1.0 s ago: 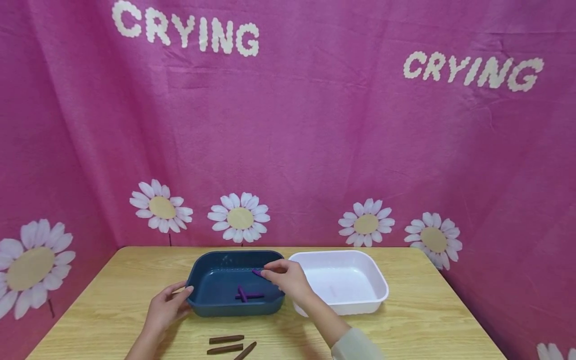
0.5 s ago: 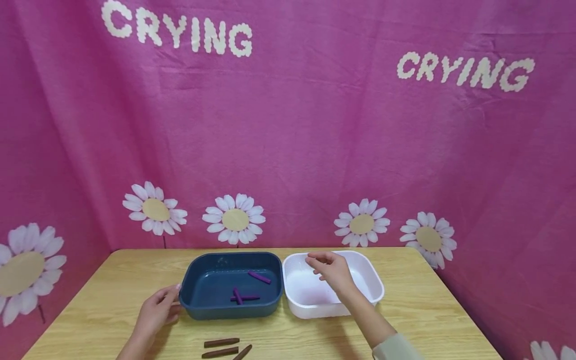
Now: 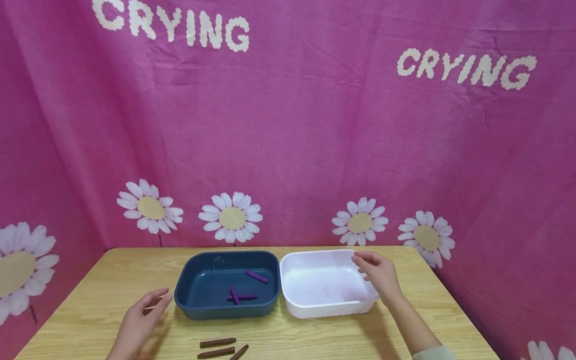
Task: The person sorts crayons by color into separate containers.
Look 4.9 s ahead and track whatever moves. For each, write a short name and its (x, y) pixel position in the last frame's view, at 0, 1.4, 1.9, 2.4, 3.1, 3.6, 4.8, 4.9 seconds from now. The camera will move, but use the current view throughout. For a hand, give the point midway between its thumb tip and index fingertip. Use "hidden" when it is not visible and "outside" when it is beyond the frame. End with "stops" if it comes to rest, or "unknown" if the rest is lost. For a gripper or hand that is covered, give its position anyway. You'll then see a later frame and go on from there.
brown crayon: (239, 353) (239, 353) (239, 353) (244, 351) (262, 317) (275, 298) (300, 281) (303, 281)
right hand: (355, 251) (372, 270) stops

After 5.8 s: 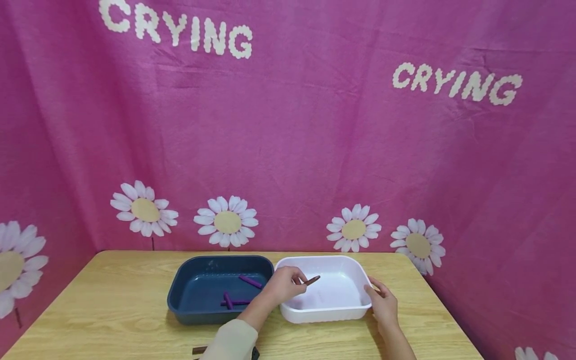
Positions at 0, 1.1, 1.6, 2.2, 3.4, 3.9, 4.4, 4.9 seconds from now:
brown crayon: (309, 282) (316, 302) stops
left hand: (308, 282) (318, 286) (317, 287) (305, 290) (264, 306) (247, 320) (225, 337) (214, 348)

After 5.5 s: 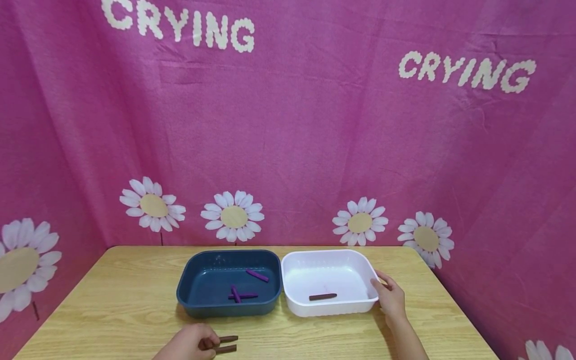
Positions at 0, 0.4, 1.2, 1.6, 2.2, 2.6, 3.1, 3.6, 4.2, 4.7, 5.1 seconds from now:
brown crayon: (220, 350) (221, 350) (233, 330) (242, 316) (260, 302) (274, 297) (287, 289) (296, 285) (302, 282) (309, 284) (314, 285)
left hand: (224, 344) (224, 347) (237, 330) (246, 315) (263, 301) (276, 296) (287, 287) (296, 283) (301, 281) (307, 282) (313, 284)

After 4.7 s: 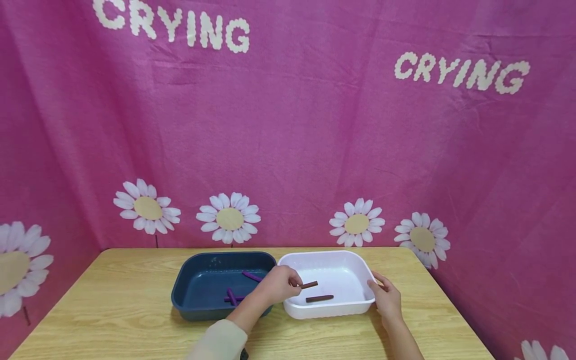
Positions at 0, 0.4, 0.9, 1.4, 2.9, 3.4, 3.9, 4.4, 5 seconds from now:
left hand: (304, 284) (309, 285) (314, 285) (317, 281) (305, 282) (293, 287) (274, 296) (248, 313) (229, 329)

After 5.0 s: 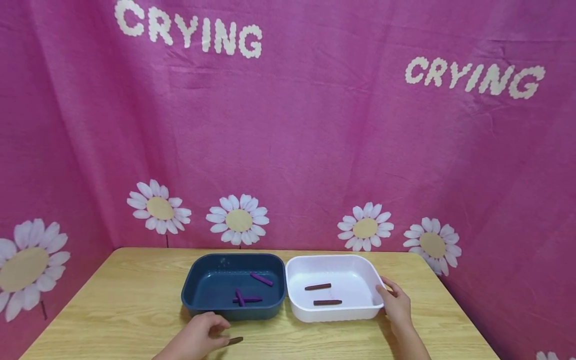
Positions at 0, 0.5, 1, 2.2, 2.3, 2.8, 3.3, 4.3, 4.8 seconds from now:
brown crayon: (230, 342) (230, 342) (231, 342) (245, 329) (248, 327) (252, 315) (263, 300) (287, 292) (302, 293)
left hand: (238, 330) (235, 335) (235, 338) (249, 329) (251, 326) (257, 313) (266, 301) (289, 291) (305, 290)

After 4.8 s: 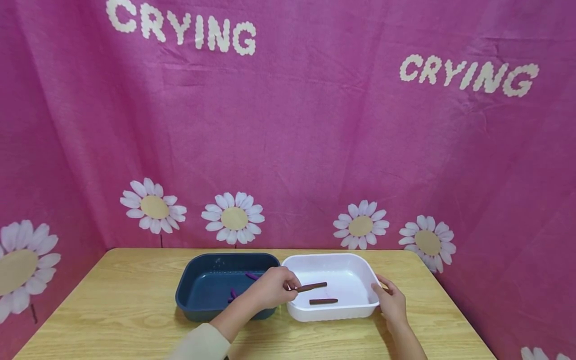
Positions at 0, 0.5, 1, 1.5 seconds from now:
brown crayon: (299, 289) (311, 284) (314, 283) hidden
left hand: (301, 287) (311, 282) (315, 283) unknown

